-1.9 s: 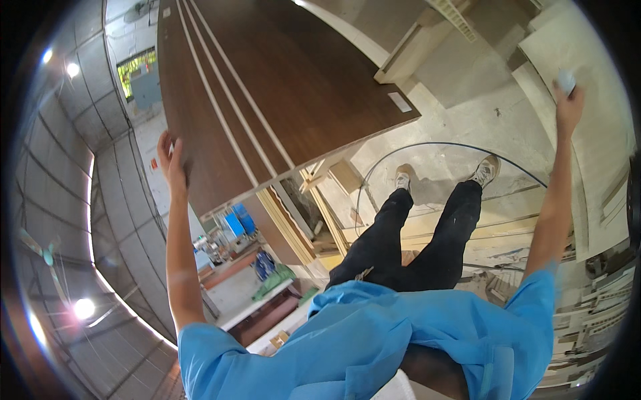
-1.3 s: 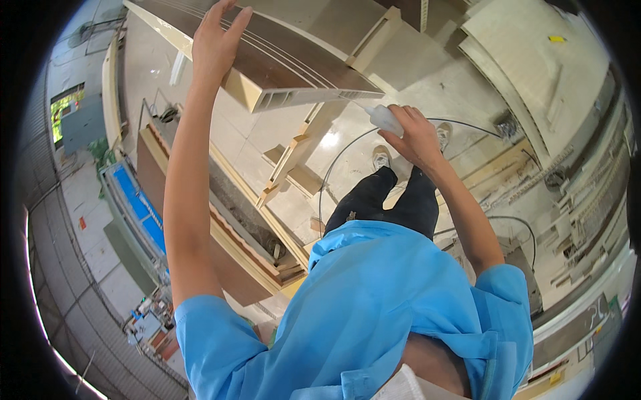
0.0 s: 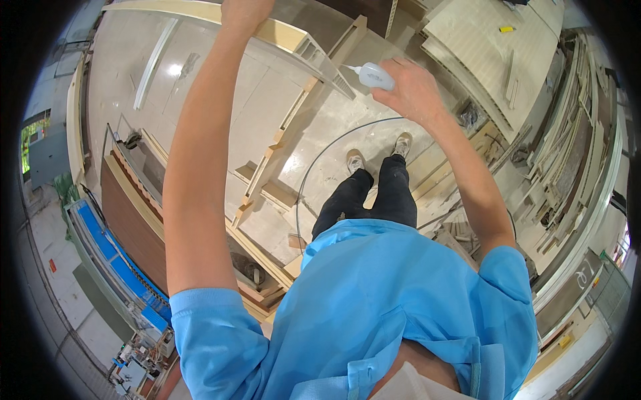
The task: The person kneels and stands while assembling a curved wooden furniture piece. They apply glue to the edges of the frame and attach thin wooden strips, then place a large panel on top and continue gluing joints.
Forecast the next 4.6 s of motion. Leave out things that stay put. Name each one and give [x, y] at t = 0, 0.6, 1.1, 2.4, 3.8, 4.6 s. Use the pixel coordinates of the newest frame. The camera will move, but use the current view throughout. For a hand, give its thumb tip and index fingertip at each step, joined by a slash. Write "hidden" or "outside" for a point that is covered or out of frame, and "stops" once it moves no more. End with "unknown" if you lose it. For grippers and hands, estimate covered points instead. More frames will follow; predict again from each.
white plastic glue bottle: [375, 76] [376, 69] [375, 65] [375, 84] [373, 70] [401, 82]
right hand: [378, 89]/[383, 72] [381, 85]/[383, 67] [380, 80]/[381, 59] [379, 96]/[380, 79] [378, 85]/[378, 64] [401, 97]/[404, 69]

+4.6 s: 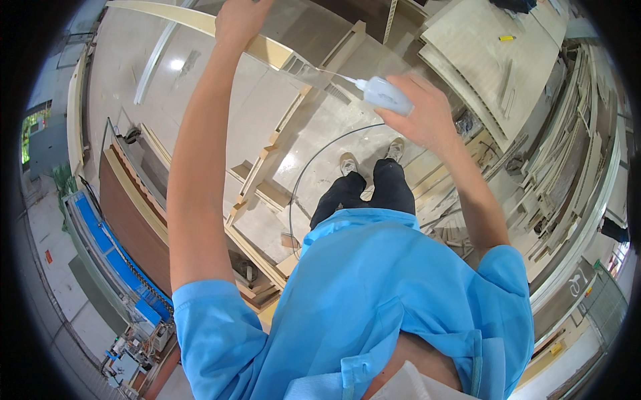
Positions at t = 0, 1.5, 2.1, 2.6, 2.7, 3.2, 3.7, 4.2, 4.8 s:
white plastic glue bottle: [386, 95] [479, 37] [489, 60] [492, 71] [492, 74] [479, 79] [394, 163] [313, 254] [356, 307]
yellow utility knife: [507, 38] [507, 35] [531, 71] [545, 66] [541, 54] [513, 32] [379, 147] [279, 297] [342, 353]
short pale wooden strip: [510, 101] [510, 101] [510, 103] hidden hidden hidden [438, 112] [292, 183] [303, 374]
left hand: outside [486, 45]/[481, 38] [490, 68]/[491, 64] [496, 83]/[495, 75] [497, 85]/[494, 76] [491, 90]/[485, 80] [413, 166]/[395, 150] [319, 242]/[309, 246] [345, 302]/[349, 307]
right hand: [384, 110]/[389, 82] [479, 42]/[481, 46] [498, 110]/[505, 114] [487, 154]/[494, 166] [491, 174]/[497, 188] [487, 93]/[495, 103] [450, 124]/[450, 115] [317, 168]/[309, 157] [291, 344]/[283, 346]

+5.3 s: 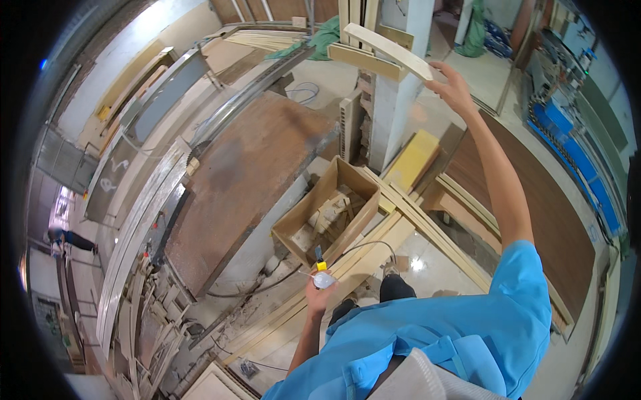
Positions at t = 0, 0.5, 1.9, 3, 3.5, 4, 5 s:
white plastic glue bottle: [322, 280] [351, 278] [392, 39] [386, 51] [367, 41] [373, 42] hidden
yellow utility knife: [322, 266] [346, 262] [427, 112] [395, 81] [397, 79] [398, 79] [451, 356]
short pale wooden strip: [389, 48] [355, 47] [385, 49] [404, 62] [392, 51] [389, 51] [379, 60]
left hand: [337, 284]/[328, 274] [367, 278]/[354, 269] [407, 46]/[391, 40] [396, 56]/[379, 43] [379, 48]/[364, 39] [380, 51]/[365, 41] [395, 272]/[395, 269]
right hand: [426, 84]/[429, 66] [385, 66]/[384, 60] [416, 109]/[421, 106] [386, 72]/[393, 73] [386, 72]/[393, 71] [389, 73]/[397, 71] [460, 353]/[455, 351]

